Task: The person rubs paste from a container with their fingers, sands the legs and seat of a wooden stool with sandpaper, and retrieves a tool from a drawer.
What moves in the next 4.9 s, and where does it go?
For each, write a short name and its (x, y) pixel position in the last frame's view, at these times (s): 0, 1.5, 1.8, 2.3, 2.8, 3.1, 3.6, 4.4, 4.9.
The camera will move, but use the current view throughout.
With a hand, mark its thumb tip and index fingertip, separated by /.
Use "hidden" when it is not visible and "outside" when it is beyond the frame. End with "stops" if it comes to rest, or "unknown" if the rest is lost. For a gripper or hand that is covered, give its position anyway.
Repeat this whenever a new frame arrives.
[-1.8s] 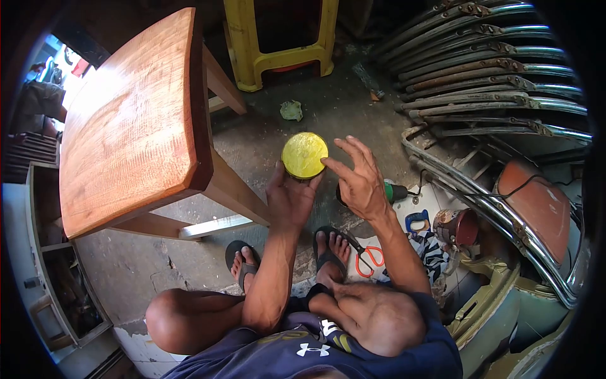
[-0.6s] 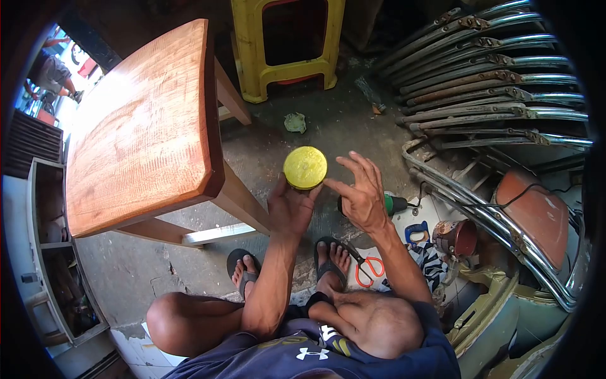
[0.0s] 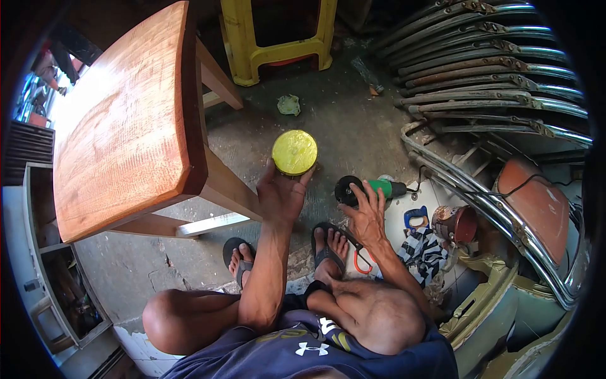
round yellow paste container: (294, 153) (316, 153) (314, 154) (315, 147) (323, 148) (333, 147) (326, 150) (301, 146) (308, 164)
left hand: (270, 159)/(284, 144) (291, 157)/(309, 142) (288, 158)/(304, 143) (285, 154)/(304, 138) (282, 154)/(313, 133) (296, 154)/(326, 130) (296, 153)/(311, 143) (287, 161)/(286, 156) (292, 174)/(292, 172)
right hand: (353, 214)/(342, 202) (349, 163)/(336, 145) (336, 188)/(320, 175) (337, 241)/(333, 218) (314, 233)/(319, 219) (315, 229)/(320, 217) (315, 228)/(319, 218) (317, 226)/(319, 219) (332, 228)/(327, 216)

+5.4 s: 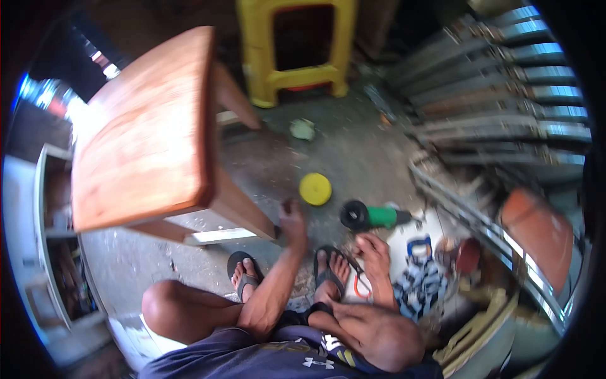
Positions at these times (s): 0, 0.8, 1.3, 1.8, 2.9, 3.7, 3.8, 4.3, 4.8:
wooden stool: (156, 140) (156, 140) (156, 140) (156, 140) (156, 140) (171, 132) (167, 139) (144, 166) (140, 170)
left hand: (294, 202)/(292, 199) (317, 233)/(312, 222) (305, 255)/(307, 246) (306, 261)/(306, 252) (156, 212)/(128, 146) (198, 26)/(196, 41) (184, 23)/(183, 44) (120, 68)/(121, 86) (306, 341)/(324, 306)

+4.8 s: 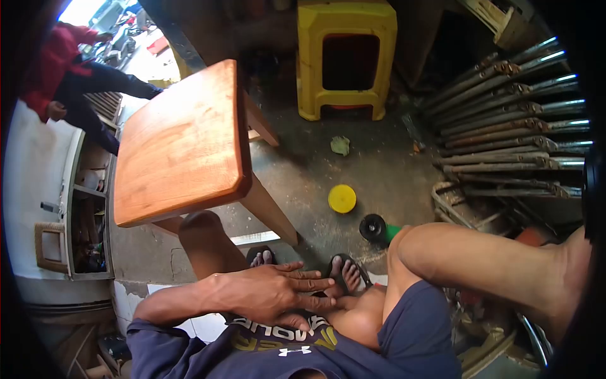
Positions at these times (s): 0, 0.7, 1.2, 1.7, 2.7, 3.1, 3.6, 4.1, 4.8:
folded reddish-brown sandpaper: hidden hidden hidden hidden (363, 271) (353, 263) (326, 253) (327, 232) (319, 232)
left hand: (304, 316)/(328, 288) (315, 288)/(327, 268) (302, 270)/(309, 252) (301, 268)/(306, 252) (365, 255)/(359, 236) (346, 239)/(347, 243) (326, 244)/(320, 237) (330, 222)/(327, 216) (324, 288)/(324, 290)

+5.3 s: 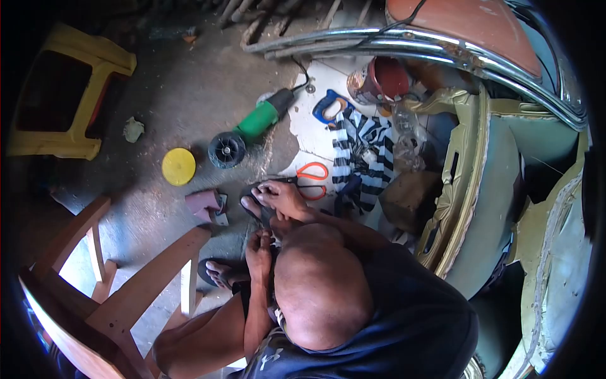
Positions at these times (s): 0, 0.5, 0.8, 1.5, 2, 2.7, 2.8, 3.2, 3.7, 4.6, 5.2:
right hand: (261, 195)/(259, 190) (261, 195)/(259, 193) (256, 202)/(256, 197) (236, 212)/(235, 201) (240, 210)/(236, 203) (238, 212)/(233, 201) (238, 212)/(234, 200) stops

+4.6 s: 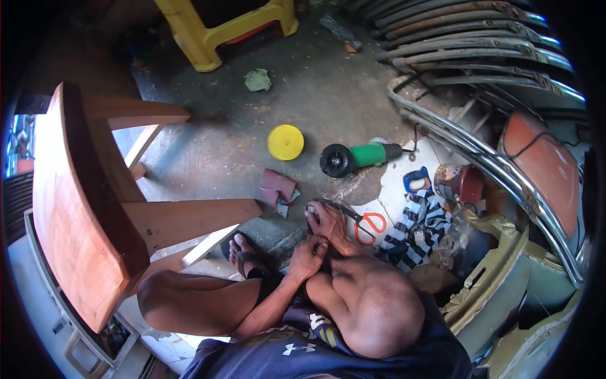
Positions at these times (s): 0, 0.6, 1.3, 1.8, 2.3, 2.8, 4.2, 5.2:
left hand: (326, 244)/(324, 241) (325, 245)/(324, 241) (325, 244)/(325, 240) (325, 244)/(324, 239) (325, 244)/(324, 239) (324, 245)/(323, 240) (307, 245)/(305, 237) (313, 245)/(311, 243)
right hand: (308, 212)/(310, 204) (308, 212)/(310, 203) (308, 231)/(309, 221) (313, 307)/(305, 296) (301, 304)/(294, 291) (331, 263)/(330, 251) (76, 177)/(80, 99) (295, 218)/(297, 196)

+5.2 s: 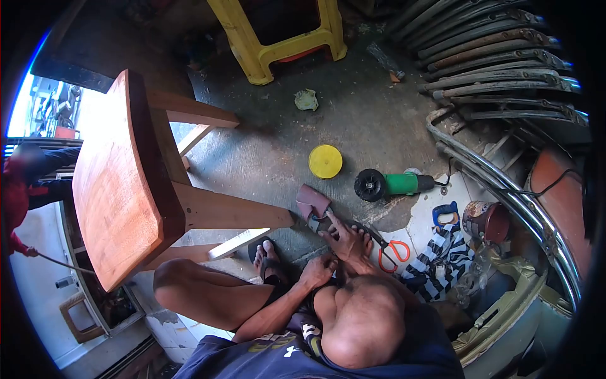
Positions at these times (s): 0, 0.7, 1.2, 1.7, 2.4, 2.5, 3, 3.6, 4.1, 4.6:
left hand: (336, 262)/(334, 261) (336, 263)/(335, 260) (336, 263)/(335, 260) (336, 262)/(333, 261) (336, 261)/(334, 261) (335, 265)/(332, 265) (341, 250)/(338, 248) (336, 252)/(335, 247) (348, 259)/(347, 251) (347, 260)/(346, 254)
right hand: (324, 234)/(329, 213) (324, 230)/(331, 211) (322, 229)/(332, 210) (321, 230)/(332, 210) (321, 229)/(333, 209) (320, 230)/(331, 212) (319, 222)/(328, 211) (319, 215)/(328, 205) (323, 221)/(331, 212) (324, 219)/(332, 210)

